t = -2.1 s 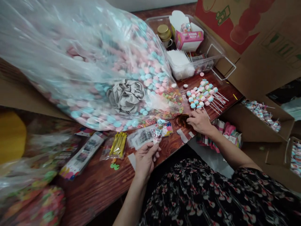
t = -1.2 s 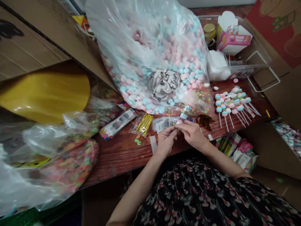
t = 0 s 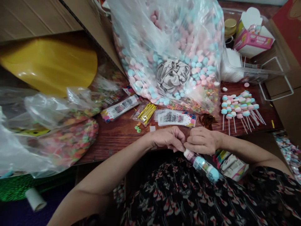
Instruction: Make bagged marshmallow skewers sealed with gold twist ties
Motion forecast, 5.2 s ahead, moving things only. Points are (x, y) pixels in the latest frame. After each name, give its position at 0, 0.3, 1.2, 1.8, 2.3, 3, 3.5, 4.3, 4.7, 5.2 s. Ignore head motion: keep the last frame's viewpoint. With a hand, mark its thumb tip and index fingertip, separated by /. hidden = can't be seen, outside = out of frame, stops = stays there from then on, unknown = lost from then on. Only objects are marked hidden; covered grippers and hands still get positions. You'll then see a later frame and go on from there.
bagged marshmallow skewer: (203, 166) (200, 152) (182, 117) (166, 152) hidden hidden hidden hidden hidden hidden
gold twist tie: (185, 150) (184, 139) hidden hidden hidden hidden hidden hidden hidden hidden
left hand: (185, 152)/(182, 152) (183, 141)/(181, 144) (180, 128)/(183, 114) (150, 156)/(163, 148) (143, 155)/(145, 154) (174, 120)/(176, 120) (177, 119)/(178, 118) (179, 118)/(179, 121) (178, 119)/(179, 119) (178, 116)/(176, 118)
right hand: (190, 152)/(187, 153) (187, 140)/(189, 142) (187, 125)/(182, 126) (164, 146)/(165, 145) (222, 119)/(223, 119) (245, 96)/(243, 97) (245, 86)/(243, 85) (241, 89)/(242, 86) (242, 91)/(243, 90) unknown

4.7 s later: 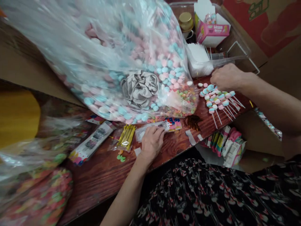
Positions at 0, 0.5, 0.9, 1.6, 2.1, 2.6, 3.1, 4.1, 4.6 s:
pastel marshmallow skewer: (208, 90) (210, 91) (212, 92) (178, 132) (171, 131) (167, 134) (163, 134) (162, 146) (154, 163)
clear printed candy bag: (158, 129) (162, 127) (159, 129) (157, 132) (156, 134) (160, 136) (162, 136) (163, 154) (158, 168)
left hand: (164, 132)/(164, 131) (162, 129)/(161, 132) (161, 131)/(159, 133) (161, 132)/(159, 134) (161, 135)/(161, 125) (161, 137)/(162, 135) (173, 137)/(167, 134) (159, 138)/(163, 135) (160, 148)/(160, 152)

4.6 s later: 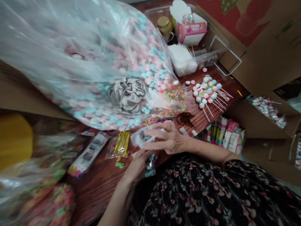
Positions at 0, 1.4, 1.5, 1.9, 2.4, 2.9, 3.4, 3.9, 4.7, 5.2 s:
pastel marshmallow skewer: (150, 164) (170, 143) (165, 140) (159, 145) (160, 144) (161, 142) (157, 174) (149, 161) (133, 179) hidden
clear printed candy bag: (150, 167) (169, 145) (165, 142) (159, 146) (160, 145) (161, 144) (157, 176) (148, 162) (135, 181) hidden
gold twist tie: hidden (176, 133) (164, 136) (158, 140) (160, 139) (162, 140) (165, 157) (147, 162) (121, 169) hidden
left hand: (155, 149)/(156, 153) (170, 140)/(173, 140) (168, 139)/(171, 139) (159, 144)/(163, 145) (162, 142)/(166, 147) (162, 142)/(166, 144) (169, 168)/(169, 169) (158, 167)/(153, 162) (132, 181)/(133, 167) unknown
right hand: (157, 145)/(150, 146) (184, 134)/(177, 132) (174, 139)/(165, 139) (168, 142)/(155, 142) (170, 141)/(160, 143) (163, 142)/(165, 142) (173, 164)/(173, 164) (162, 158)/(163, 159) (128, 174)/(130, 172) (198, 114)/(197, 114)

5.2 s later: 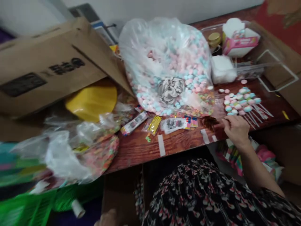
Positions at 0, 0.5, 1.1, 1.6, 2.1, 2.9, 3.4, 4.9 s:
pastel marshmallow skewer: (229, 105) (229, 105) (233, 115) (230, 114) (232, 114) (236, 114) (207, 118) (189, 128)
clear printed candy bag: hidden (180, 119) (180, 119) (180, 119) (180, 119) (180, 120) (181, 122) (183, 129)
right hand: (223, 119)/(223, 119) (228, 120)/(231, 120) (250, 121)/(248, 122) (242, 112)/(243, 117) unknown

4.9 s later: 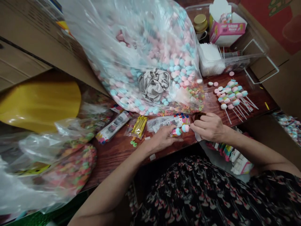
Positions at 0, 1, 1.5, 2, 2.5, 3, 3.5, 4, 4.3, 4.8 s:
pastel marshmallow skewer: (180, 130) (170, 137) (165, 141) (161, 153) (164, 141) (167, 132) (173, 130) (168, 135) (165, 138) (169, 134)
clear printed candy bag: (173, 132) (167, 139) (164, 144) (161, 155) (163, 143) (165, 135) (171, 133) (167, 138) (164, 141) (169, 136)
gold twist tie: hidden hidden hidden hidden hidden hidden (190, 112) (170, 123) (171, 128) (173, 130)
left hand: (182, 140)/(177, 135) (179, 141)/(179, 135) (169, 131)/(169, 135) (170, 138)/(168, 145) (177, 147)/(175, 149) (174, 123)/(174, 125) (178, 123)/(178, 125) (173, 127)/(175, 129) (170, 126)/(171, 129) (172, 132)/(172, 136)
right hand: (194, 127)/(192, 127) (176, 134)/(177, 136) (174, 128)/(170, 120) (172, 136)/(166, 135) (178, 143)/(180, 144) (193, 116)/(192, 117) (192, 116)/(189, 116) (175, 127)/(167, 123) (176, 128)/(172, 130) (173, 134)/(176, 136)

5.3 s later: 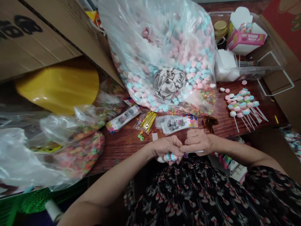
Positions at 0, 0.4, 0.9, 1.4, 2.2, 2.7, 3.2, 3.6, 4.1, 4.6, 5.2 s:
pastel marshmallow skewer: (168, 158) (167, 156) (182, 125) (173, 150) hidden hidden hidden hidden hidden hidden hidden
clear printed candy bag: (167, 158) (166, 156) (180, 128) (172, 154) hidden hidden hidden hidden hidden hidden hidden
pastel marshmallow skewer: hidden hidden (232, 106) (232, 106) (232, 106) (232, 106) (232, 107) (233, 111) (237, 94) (239, 92) (241, 90)
gold twist tie: (182, 152) (183, 137) (185, 119) (177, 132) hidden hidden hidden hidden hidden hidden hidden
left hand: (184, 156)/(180, 160) (181, 161)/(177, 158) (180, 141)/(181, 135) (173, 131)/(174, 122) unknown
right hand: (190, 152)/(183, 154) (182, 154)/(181, 152) (185, 122)/(187, 128) (180, 136)/(179, 139) (191, 143)/(187, 145) (236, 118)/(237, 119) (242, 119)/(239, 119) (252, 121)/(246, 120) (247, 93)/(247, 96) unknown

